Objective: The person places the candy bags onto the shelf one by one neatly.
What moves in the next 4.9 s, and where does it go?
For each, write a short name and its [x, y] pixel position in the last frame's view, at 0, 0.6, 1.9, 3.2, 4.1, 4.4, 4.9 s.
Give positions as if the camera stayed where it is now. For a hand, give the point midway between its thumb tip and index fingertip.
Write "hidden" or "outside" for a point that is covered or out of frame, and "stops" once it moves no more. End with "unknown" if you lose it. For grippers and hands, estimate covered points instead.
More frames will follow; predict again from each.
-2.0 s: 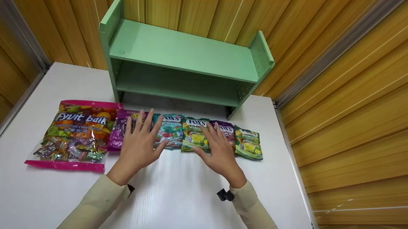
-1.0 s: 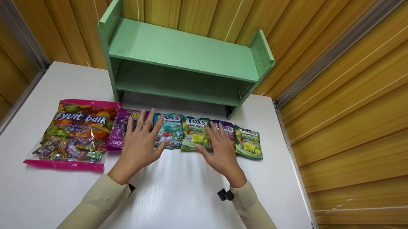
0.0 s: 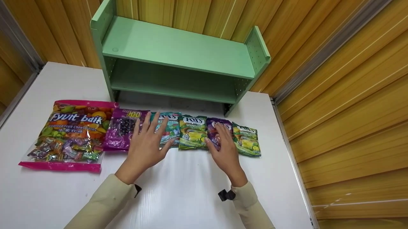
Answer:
left hand: [174, 132] [180, 133] [196, 137] [210, 141] [217, 141] [220, 140] [224, 140]
right hand: [213, 134] [218, 136] [229, 141] [246, 144] [259, 149] stops

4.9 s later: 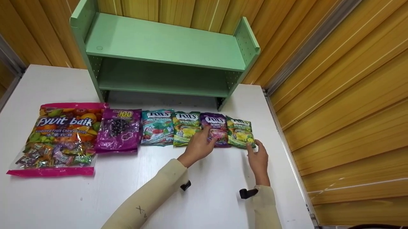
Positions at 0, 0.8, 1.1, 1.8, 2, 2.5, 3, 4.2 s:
left hand: [218, 135] [221, 134] [229, 135] [233, 138] [235, 137] [236, 139] [236, 138] [239, 145]

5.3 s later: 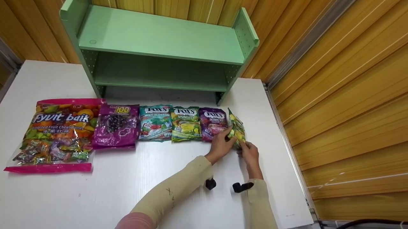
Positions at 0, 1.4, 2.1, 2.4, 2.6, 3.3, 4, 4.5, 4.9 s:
green and yellow Fox's candy bag: [237, 129] [225, 125] [212, 112] [206, 107] [203, 105] [199, 98] [202, 95] [202, 93] [201, 91]
left hand: [237, 133] [221, 126] [206, 114] [200, 111] [196, 109] [191, 102] [196, 98] stops
right hand: [244, 143] [235, 137] [223, 123] [218, 119] [216, 116] [212, 107] [214, 103] [217, 101] [219, 103]

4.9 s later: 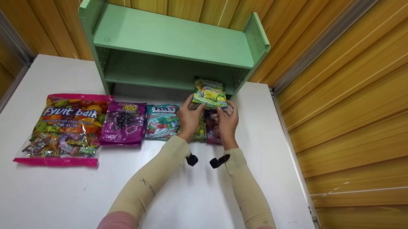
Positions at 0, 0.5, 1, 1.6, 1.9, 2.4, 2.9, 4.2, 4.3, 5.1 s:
green and yellow Fox's candy bag: [210, 93] [209, 93] [211, 91] [213, 90] [213, 88] [214, 86] [215, 84] [215, 80] stops
left hand: [202, 100] [202, 102] [205, 103] [207, 103] [208, 103] [208, 101] [208, 98] [208, 96] [207, 97] [205, 92]
right hand: [227, 105] [224, 109] [224, 108] [225, 106] [226, 104] [227, 102] [229, 98] [229, 96] stops

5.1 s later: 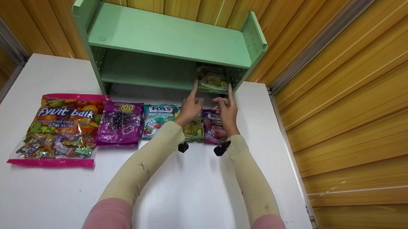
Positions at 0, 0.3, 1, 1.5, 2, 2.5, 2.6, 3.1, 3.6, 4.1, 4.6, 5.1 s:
left hand: [203, 92] [200, 92] [193, 103] [190, 109] [185, 114] [183, 117] [182, 117] [183, 121] [183, 119] [188, 123] stops
right hand: [228, 93] [221, 101] [208, 116] [203, 124] stops

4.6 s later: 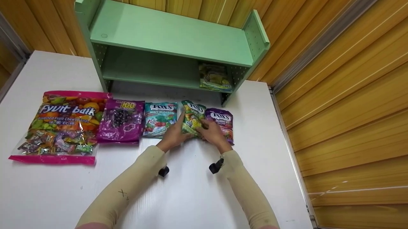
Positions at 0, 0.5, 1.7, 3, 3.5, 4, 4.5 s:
green and yellow Fox's candy bag: [193, 118] [193, 118] [186, 118] [186, 119] [183, 117] [179, 115] [176, 113]
left hand: [192, 123] [192, 122] [181, 120] [181, 127] [178, 127] [173, 125] [170, 124]
right hand: [201, 125] [202, 124] [200, 129] [196, 134] [194, 132] [191, 130] [188, 128]

